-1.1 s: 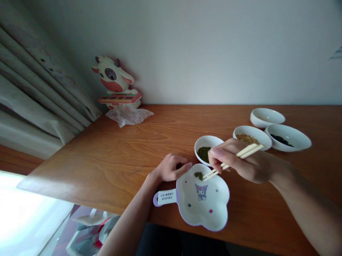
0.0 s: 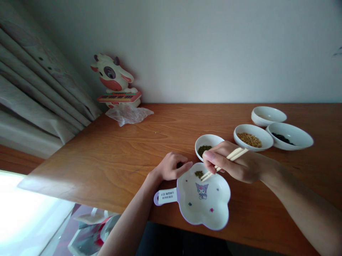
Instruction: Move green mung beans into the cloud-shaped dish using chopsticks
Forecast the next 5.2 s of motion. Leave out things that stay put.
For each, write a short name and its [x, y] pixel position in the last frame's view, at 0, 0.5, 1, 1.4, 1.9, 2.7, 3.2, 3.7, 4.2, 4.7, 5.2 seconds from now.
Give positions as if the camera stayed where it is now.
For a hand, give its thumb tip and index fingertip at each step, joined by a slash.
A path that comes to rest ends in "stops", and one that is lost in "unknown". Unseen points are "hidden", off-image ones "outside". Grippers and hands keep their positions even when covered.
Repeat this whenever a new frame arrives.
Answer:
pair of wooden chopsticks: [225, 164] [236, 156] [261, 139] [228, 162] [226, 163] [226, 162] [227, 162] [258, 138] [254, 159] [225, 168] [224, 169]
right hand: [202, 159]/[218, 173] [214, 145]/[225, 168] [251, 117]/[247, 149] [207, 154]/[219, 172] [205, 156]/[218, 173] [206, 154]/[220, 172] [206, 154]/[220, 171] [257, 114]/[255, 146] [228, 148]/[237, 173] [204, 163]/[217, 176] [204, 164]/[218, 177]

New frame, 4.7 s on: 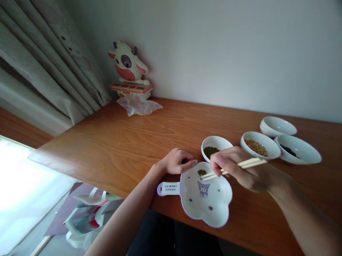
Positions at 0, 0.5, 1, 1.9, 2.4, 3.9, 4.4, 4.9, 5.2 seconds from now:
pair of wooden chopsticks: [234, 169] [232, 171] [260, 157] [234, 165] [232, 164] [269, 145] [233, 164] stops
right hand: [214, 162]/[224, 177] [213, 163]/[224, 178] [238, 143]/[241, 168] [215, 156]/[224, 174] [212, 154]/[221, 172] [277, 121]/[259, 152] [216, 152]/[221, 172] [213, 155]/[220, 173] [212, 156]/[220, 174]

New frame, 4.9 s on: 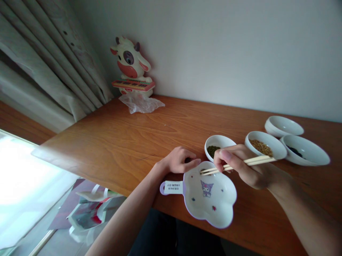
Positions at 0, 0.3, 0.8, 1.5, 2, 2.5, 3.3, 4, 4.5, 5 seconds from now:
pair of wooden chopsticks: [238, 166] [238, 166] [238, 166] [243, 165] [237, 167] [236, 168] [250, 162] [238, 166] [237, 166] [258, 159]
right hand: [219, 155]/[225, 173] [217, 156]/[225, 174] [219, 154]/[226, 173] [222, 152]/[228, 172] [219, 155]/[225, 174] [218, 155]/[223, 175] [230, 147]/[233, 169] [218, 155]/[225, 174] [219, 154]/[226, 173] [240, 143]/[239, 169]

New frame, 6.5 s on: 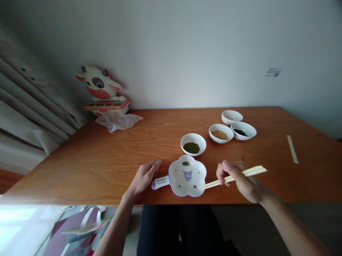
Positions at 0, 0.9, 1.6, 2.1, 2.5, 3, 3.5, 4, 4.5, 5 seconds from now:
pair of wooden chopsticks: [234, 178] [232, 180] [223, 173] [220, 173] [225, 179] [221, 176] [211, 142] [209, 145] [203, 149] [209, 148]
left hand: [160, 161]/[156, 174] [164, 180]/[163, 180] [165, 182]/[164, 178] [164, 182]/[164, 181] [163, 184]/[165, 185] [162, 187]/[164, 186] [163, 172]/[164, 181] [171, 168]/[168, 177] [171, 172]/[169, 181] [171, 172]/[169, 181]
right hand: [222, 163]/[223, 185] [233, 167]/[223, 181] [223, 160]/[216, 173] [226, 162]/[217, 171] [232, 168]/[217, 178] [227, 168]/[212, 178] [197, 134]/[202, 150] [195, 144]/[202, 156] [195, 145]/[201, 156] [193, 149]/[201, 158]

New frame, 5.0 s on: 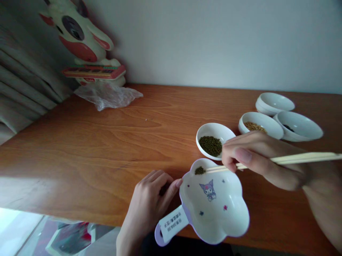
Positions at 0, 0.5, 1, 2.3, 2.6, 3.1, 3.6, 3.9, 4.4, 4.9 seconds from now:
pair of wooden chopsticks: [270, 162] [269, 164] [280, 156] [263, 158] [265, 158] [268, 157] [264, 159] [279, 153] [279, 156] [263, 160]
right hand: [231, 157]/[239, 174] [231, 162]/[239, 174] [264, 136]/[256, 166] [228, 152]/[238, 172] [228, 151]/[237, 171] [232, 150]/[239, 170] [229, 155]/[239, 172] [258, 135]/[255, 165] [283, 132]/[262, 168] [229, 152]/[237, 173]

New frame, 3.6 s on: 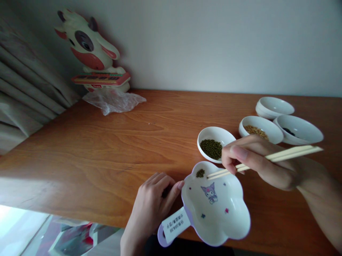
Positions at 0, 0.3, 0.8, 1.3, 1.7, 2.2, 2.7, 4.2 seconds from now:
pair of wooden chopsticks: [262, 161] [275, 156] [274, 159] [261, 163] [262, 162] [260, 163] [257, 165] [255, 168]
right hand: [229, 158]/[238, 175] [254, 139]/[254, 168] [275, 137]/[261, 170] [229, 155]/[237, 175] [229, 154]/[238, 175] [228, 156]/[238, 175] [225, 156]/[233, 177] [225, 156]/[233, 179]

